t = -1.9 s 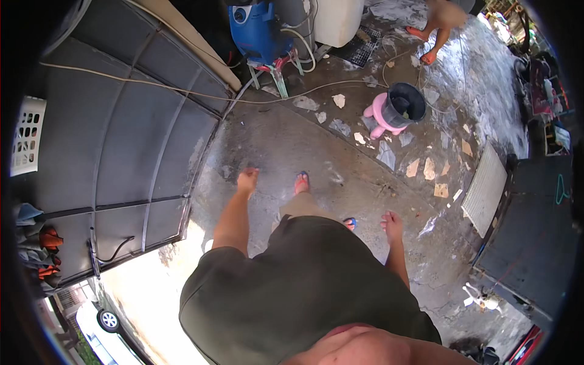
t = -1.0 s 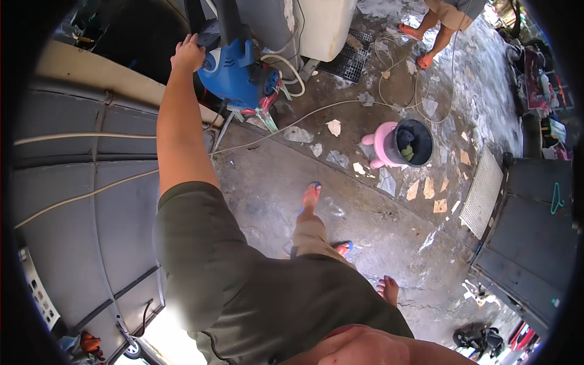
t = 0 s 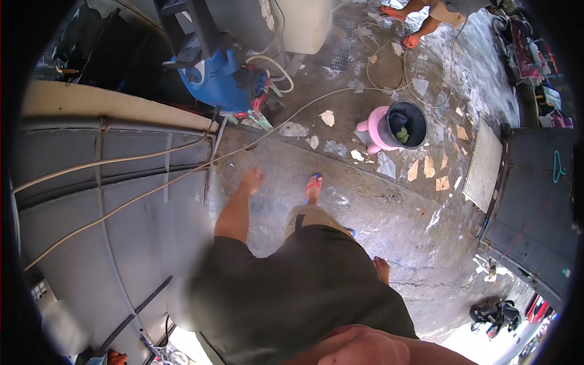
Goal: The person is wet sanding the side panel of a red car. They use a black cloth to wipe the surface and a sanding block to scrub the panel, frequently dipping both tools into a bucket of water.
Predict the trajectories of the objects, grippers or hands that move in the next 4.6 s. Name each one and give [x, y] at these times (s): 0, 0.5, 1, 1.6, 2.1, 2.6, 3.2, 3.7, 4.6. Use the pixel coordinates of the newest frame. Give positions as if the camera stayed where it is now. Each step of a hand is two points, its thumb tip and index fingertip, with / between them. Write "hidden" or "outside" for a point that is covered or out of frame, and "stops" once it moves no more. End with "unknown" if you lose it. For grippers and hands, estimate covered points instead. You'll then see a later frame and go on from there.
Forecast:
left hand: [265, 178]/[261, 176] [285, 180]/[278, 175] [371, 242]/[363, 237] [462, 253]/[460, 247] [443, 272]/[437, 271] [476, 276]/[472, 274] [491, 294]/[491, 291] [508, 295]/[507, 293] [527, 286]/[527, 282]
right hand: [376, 257]/[375, 258] [383, 275]/[380, 274] [408, 306]/[406, 304] [395, 325]/[391, 323] [446, 330]/[443, 328] [484, 302]/[482, 301] [492, 312]/[491, 313] [505, 310]/[504, 309] [535, 287]/[533, 286]

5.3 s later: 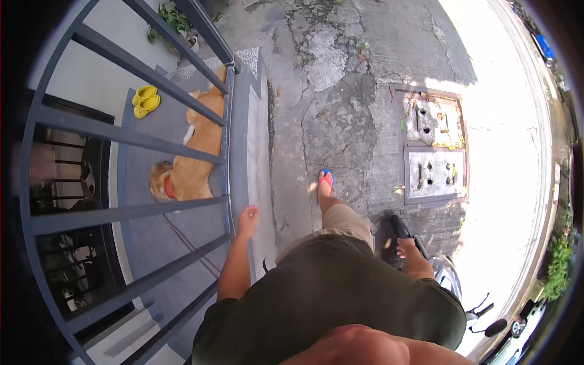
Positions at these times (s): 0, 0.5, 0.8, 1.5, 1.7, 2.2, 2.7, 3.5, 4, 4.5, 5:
left hand: [258, 212]/[256, 209] [277, 105]/[274, 104] [299, 7]/[301, 10] outside outside outside outside outside outside outside outside
right hand: [397, 238]/[396, 242] [325, 58]/[327, 60] [298, 14]/[300, 21] outside outside outside outside outside outside outside unknown

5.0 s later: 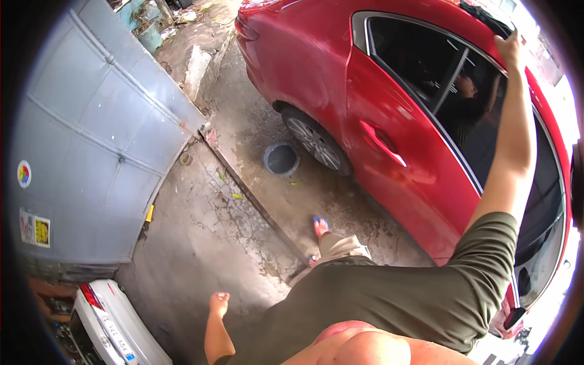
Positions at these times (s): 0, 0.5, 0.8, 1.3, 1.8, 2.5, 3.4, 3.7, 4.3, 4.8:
black cloth: [486, 20] [398, 36] [336, 62] [258, 108] [249, 134] [268, 148] [274, 158] [272, 135] [266, 93] [301, 33]
dark sanding block with yellow edge: hidden hidden hidden hidden [250, 154] [225, 229] [278, 181] [279, 170] [284, 141] [305, 80]
left hand: [228, 295]/[226, 296] [229, 246]/[227, 246] [207, 146]/[204, 142] [256, 115]/[263, 109] [239, 132]/[251, 135] [272, 151]/[276, 144] [261, 151]/[271, 151] [259, 130]/[277, 119] [266, 72]/[278, 84] [289, 36]/[300, 33]

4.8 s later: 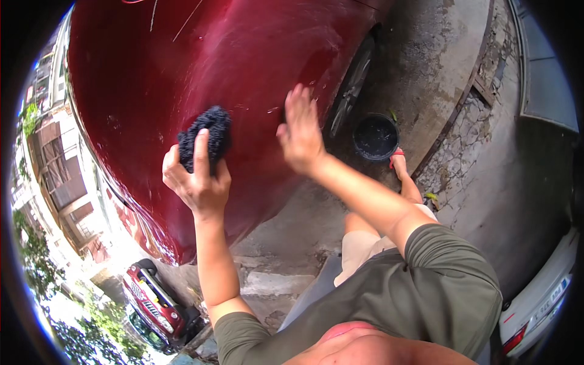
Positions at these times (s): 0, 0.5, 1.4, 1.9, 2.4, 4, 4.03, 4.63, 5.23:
black cloth: [205, 140] [174, 80] [208, 86] [156, 64] [153, 61] [153, 71] [151, 71] [155, 66] [159, 64]
dark sanding block with yellow edge: [290, 111] [277, 117] [298, 35] [238, 53] [265, 10] outside outside outside outside
left hand: [216, 156]/[205, 130] [170, 95]/[168, 70] [197, 106]/[213, 66] [158, 75]/[144, 43] [158, 73]/[138, 43] [155, 81]/[135, 50] [155, 81]/[135, 50] [158, 80]/[140, 45] [161, 76]/[144, 43]
right hand: [286, 128]/[297, 95] [262, 122]/[287, 86] [282, 54]/[298, 20] [233, 81]/[232, 44] [239, 38]/[246, 5] [269, 7]/outside [263, 7]/outside [292, 11]/outside [255, 6]/outside

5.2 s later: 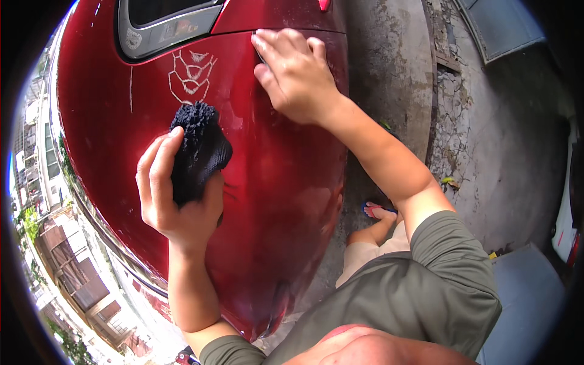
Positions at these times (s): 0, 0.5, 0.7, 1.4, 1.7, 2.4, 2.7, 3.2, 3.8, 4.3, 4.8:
black cloth: [198, 151] [193, 150] [199, 152] [232, 150] [244, 144] [232, 145] [222, 150] [234, 144] [236, 145] [234, 150] [248, 138]
dark sanding block with yellow edge: [271, 57] [266, 93] [274, 151] [308, 145] [321, 76] [331, 89] [326, 163] [321, 116] [313, 98] [291, 131] [320, 57]
left hand: [200, 165]/[177, 129] [196, 165]/[173, 131] [195, 167]/[180, 129] [224, 167]/[235, 129] [235, 156]/[246, 119] [225, 154]/[228, 120] [215, 162]/[217, 124] [227, 156]/[229, 119] [225, 155]/[231, 120] [228, 162]/[235, 122] [240, 150]/[247, 111]
right hand: [263, 71]/[258, 40] [259, 117]/[253, 79] [270, 197]/[257, 156] [295, 167]/[305, 131] [308, 87]/[319, 60] [320, 106]/[333, 77] [316, 190]/[322, 159] [305, 135]/[319, 98] [298, 117]/[313, 84] [279, 153]/[289, 111] [292, 68]/[315, 35]

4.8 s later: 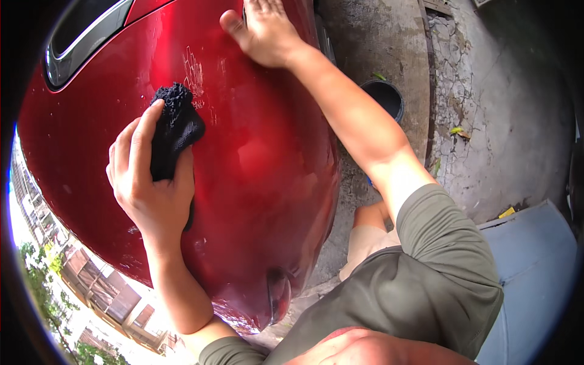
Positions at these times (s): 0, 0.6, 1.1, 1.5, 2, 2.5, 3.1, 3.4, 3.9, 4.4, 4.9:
black cloth: [174, 130] [165, 134] [158, 150] [167, 149] [171, 138] [165, 144] [149, 22] [141, 32] [144, 31] stops
dark sanding block with yellow edge: [255, 13] [222, 76] [237, 62] [208, 68] [276, 31] [327, 48] [293, 25] [296, 15] [283, 9] [255, 25] [244, 28]
left hand: [174, 145]/[161, 103] [164, 143]/[146, 110] [166, 163]/[141, 128] [173, 163]/[150, 126] [177, 153]/[155, 117] [167, 162]/[150, 123] [147, 32]/[137, 4] [141, 40]/[123, 19] [150, 37]/[119, 24] [146, 36]/[124, 15] [156, 33]/[119, 25]
right hand: [219, 36]/outside [199, 130]/[202, 58] [208, 130]/[222, 53] [206, 153]/[197, 76] [253, 46]/[276, 11] [348, 41]/[329, 23] [288, 43]/[284, 18] [285, 18]/[287, 1] [279, 9]/[275, 1] [245, 17]/[250, 12] [229, 22]/[226, 13]

